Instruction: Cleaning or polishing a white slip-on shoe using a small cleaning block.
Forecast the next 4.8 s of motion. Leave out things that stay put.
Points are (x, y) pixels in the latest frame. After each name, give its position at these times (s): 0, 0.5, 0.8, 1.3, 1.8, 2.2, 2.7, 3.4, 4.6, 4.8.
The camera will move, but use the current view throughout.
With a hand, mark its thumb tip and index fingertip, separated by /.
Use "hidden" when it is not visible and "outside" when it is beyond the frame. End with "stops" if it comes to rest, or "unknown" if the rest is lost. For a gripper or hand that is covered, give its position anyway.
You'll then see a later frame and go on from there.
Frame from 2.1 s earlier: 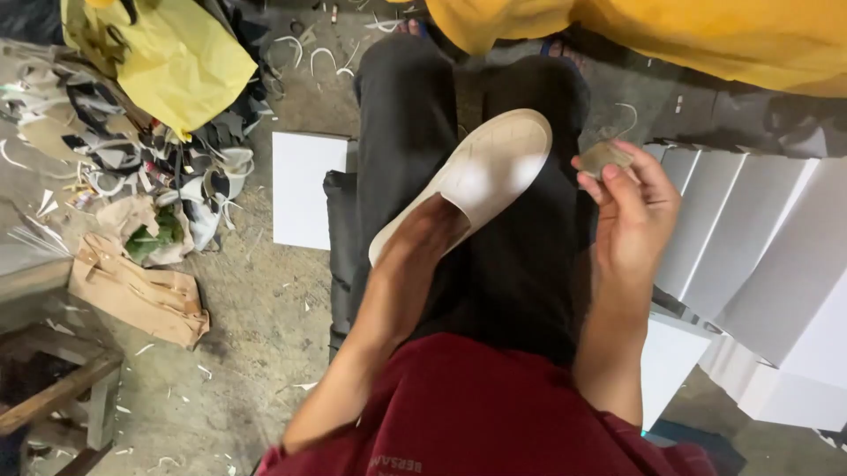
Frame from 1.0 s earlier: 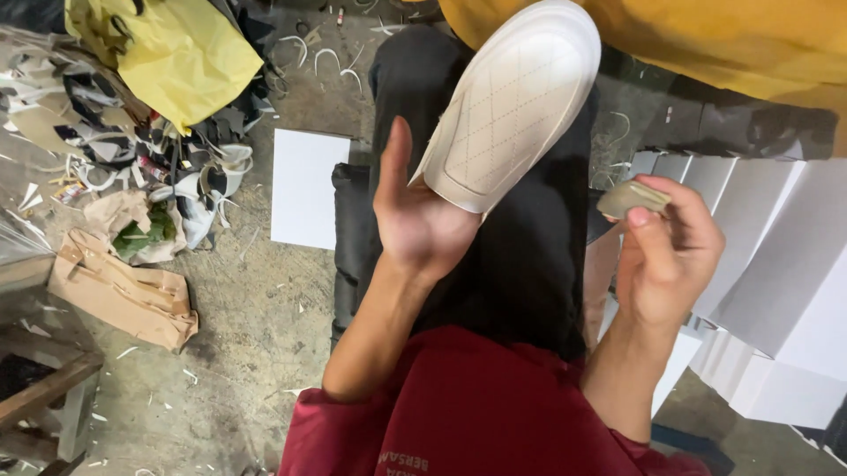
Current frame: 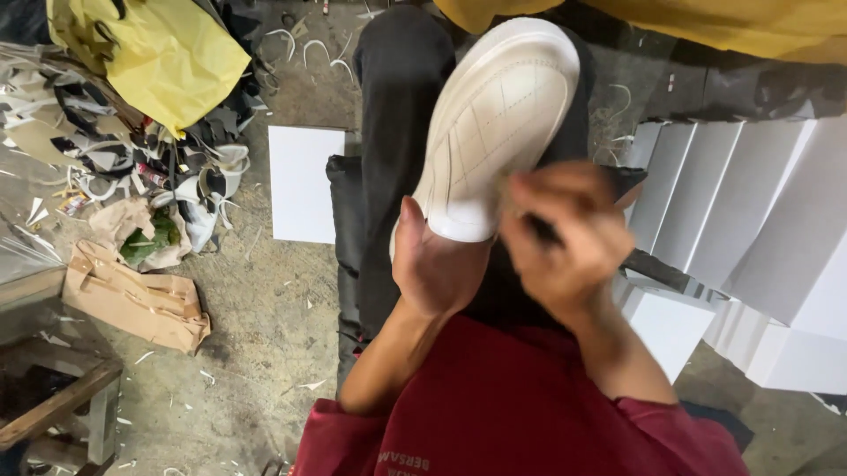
white slip-on shoe: (490, 145) (519, 161) (518, 162) (461, 200) (448, 215) (455, 215) (461, 219) (471, 221) (461, 210) (460, 219)
small tan cleaning block: (510, 196) (640, 157) (505, 235) (687, 182) (511, 171) (482, 209) hidden hidden hidden (546, 165)
left hand: (408, 198)/(488, 133) (386, 184)/(505, 142) (399, 197)/(498, 149) (548, 259)/(487, 278) (518, 252)/(525, 232) (522, 255)/(541, 239) (520, 254)/(530, 232) (476, 260)/(472, 237) (528, 246)/(503, 208) (527, 249)/(499, 211)
right hand: (511, 188)/(518, 185) (629, 145)/(654, 134) (506, 233)/(515, 224) (673, 187)/(703, 168) (512, 172)/(508, 161) (486, 211)/(477, 207) (462, 244)/(447, 244) (473, 238)/(458, 225) (466, 238)/(450, 226) (536, 163)/(543, 156)

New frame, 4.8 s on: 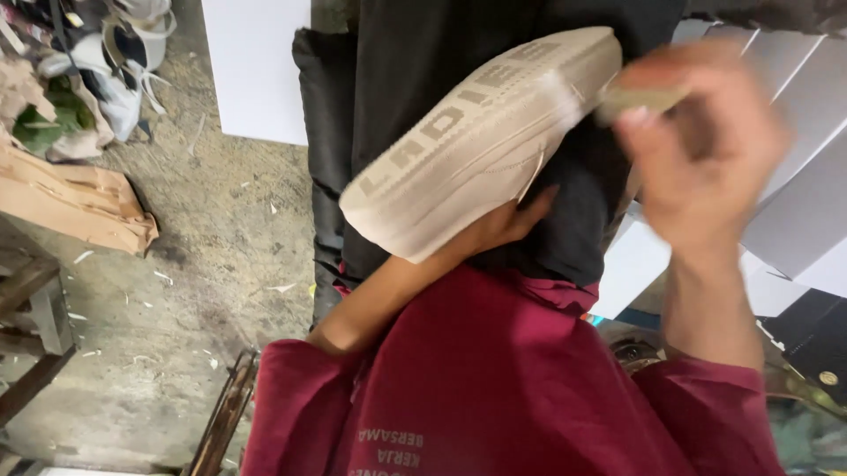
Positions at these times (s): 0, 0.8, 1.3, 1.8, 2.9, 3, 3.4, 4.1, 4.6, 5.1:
white slip-on shoe: (476, 145) (450, 169) (452, 168) (449, 164) (445, 159) (447, 165) (446, 160) stops
small tan cleaning block: (641, 100) (521, 181) (491, 175) (498, 178) (521, 154) (510, 164) (507, 149) (504, 164) (504, 168) (491, 169)
left hand: (553, 191)/(529, 141) (494, 202)/(516, 179) (493, 192)/(499, 182) (493, 185)/(486, 210) (495, 179)/(504, 188) (494, 183)/(503, 193) (492, 177)/(507, 174) (492, 181)/(496, 195) (495, 181)/(491, 200) (489, 185)/(488, 203)
right hand: (629, 98)/(635, 85) (506, 178)/(510, 168) (492, 165)/(497, 167) (507, 159)/(505, 173) (516, 142)/(517, 145) (492, 163)/(501, 159) (503, 134)/(508, 144) (494, 156)/(496, 160) (487, 151)/(500, 162) (481, 152)/(491, 164)

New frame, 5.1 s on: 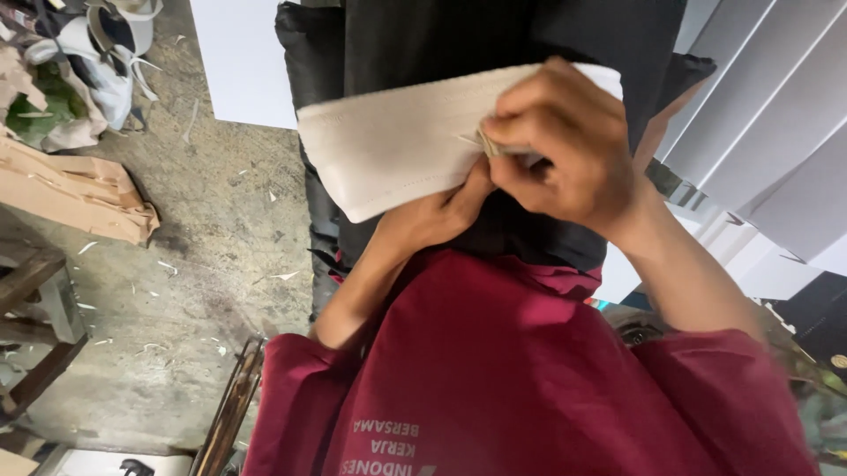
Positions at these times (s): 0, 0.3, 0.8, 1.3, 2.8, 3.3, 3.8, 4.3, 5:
white slip-on shoe: (443, 135) (449, 136) (447, 138) (454, 128) (542, 109) (532, 137) (545, 149) (538, 153) (542, 155)
small tan cleaning block: (498, 143) (534, 141) (514, 126) (507, 160) (527, 170) (548, 101) (567, 128) (528, 93) (521, 53)
left hand: (495, 161)/(494, 181) (499, 159)/(517, 148) (497, 161)/(502, 174) (499, 191)/(498, 185) (564, 235)/(525, 191) (572, 228)/(545, 138) (508, 37)/(483, 69) (490, 68)/(511, 127) (490, 45)/(509, 108)
right hand: (486, 124)/(497, 137) (515, 140)/(525, 136) (505, 105)/(503, 121) (509, 146)/(510, 156) (528, 165)/(528, 161) (534, 99)/(538, 92) (561, 130)/(559, 117) (539, 77)/(522, 86) (532, 38)/(519, 43)

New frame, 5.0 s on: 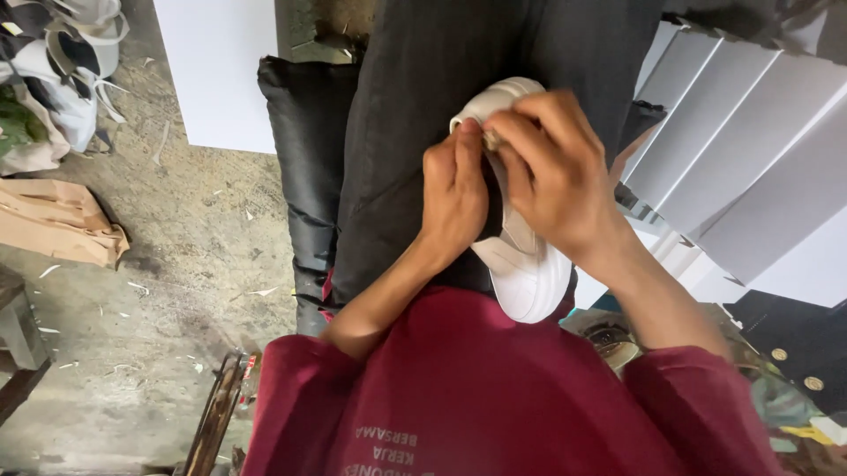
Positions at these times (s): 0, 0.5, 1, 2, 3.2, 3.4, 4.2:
white slip-on shoe: (513, 218) (520, 204) (529, 209) (534, 214) (527, 205) (520, 191) (520, 186)
small tan cleaning block: (492, 136) (514, 170) (617, 129) (635, 86) (555, 160) (553, 142) (552, 141)
left hand: (465, 121)/(483, 173) (471, 124)/(477, 171) (539, 192)/(516, 131) (533, 191)/(513, 129) (536, 198)/(520, 175) (531, 189)/(513, 168) (526, 187)/(515, 147)
right hand: (502, 125)/(491, 126) (523, 169)/(519, 158) (600, 130)/(614, 119) (630, 77)/(641, 68) (525, 149)/(548, 156) (534, 128)/(553, 144) (535, 132)/(540, 142)

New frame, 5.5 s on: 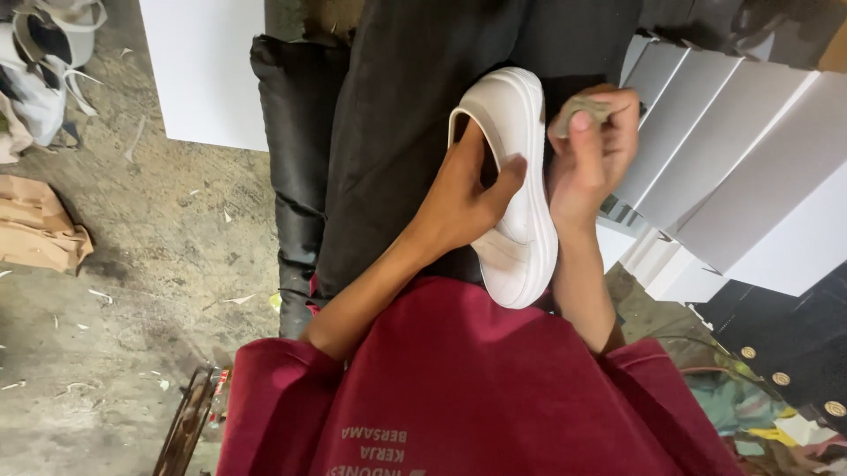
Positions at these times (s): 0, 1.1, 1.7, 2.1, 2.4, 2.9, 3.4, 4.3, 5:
white slip-on shoe: (519, 196) (516, 187) (521, 175) (510, 166) (510, 168) (507, 171) (509, 169) (509, 175) (521, 191)
small tan cleaning block: (582, 115) (568, 97) (561, 178) (541, 173) (540, 175) (538, 176) (539, 173) (541, 147) (553, 170)
left hand: (511, 167)/(509, 106) (493, 175)/(505, 133) (509, 188)/(518, 169) (505, 182)/(504, 176) (506, 194)/(504, 180) (505, 190)/(502, 181) (503, 189)/(503, 177) (508, 182)/(509, 171) (510, 190)/(527, 154)
right hand: (581, 106)/(585, 109) (543, 88)/(560, 100) (533, 182)/(551, 171) (511, 152)/(523, 159) (513, 153)/(520, 163) (517, 155)/(522, 166) (523, 159)/(524, 165) (515, 137)/(523, 138) (527, 165)/(535, 164)

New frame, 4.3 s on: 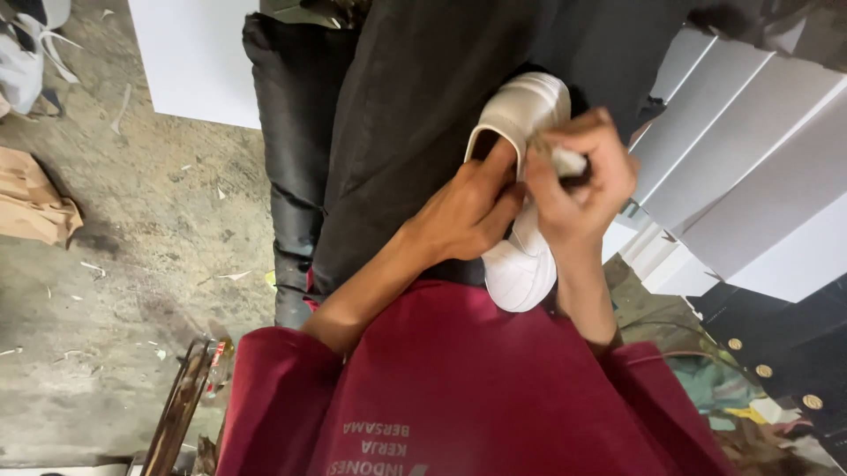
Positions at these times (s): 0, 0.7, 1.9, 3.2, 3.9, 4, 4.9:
white slip-on shoe: (520, 182) (531, 197) (516, 182) (518, 188) (562, 216) (566, 218) (606, 255)
small tan cleaning block: (559, 157) (568, 180) (550, 183) (552, 183) (695, 210) (676, 207) (664, 290)
left hand: (519, 190)/(521, 178) (519, 195)/(540, 158) (509, 192)/(532, 149) (510, 191)/(526, 163) (539, 243)/(553, 216) (536, 247)/(544, 233) (612, 326)/(578, 328)
right hand: (530, 144)/(539, 145) (541, 174)/(549, 172) (522, 163)/(534, 171) (532, 160)/(541, 171) (695, 203)/(697, 196) (673, 202)/(675, 193) (652, 317)/(662, 277)

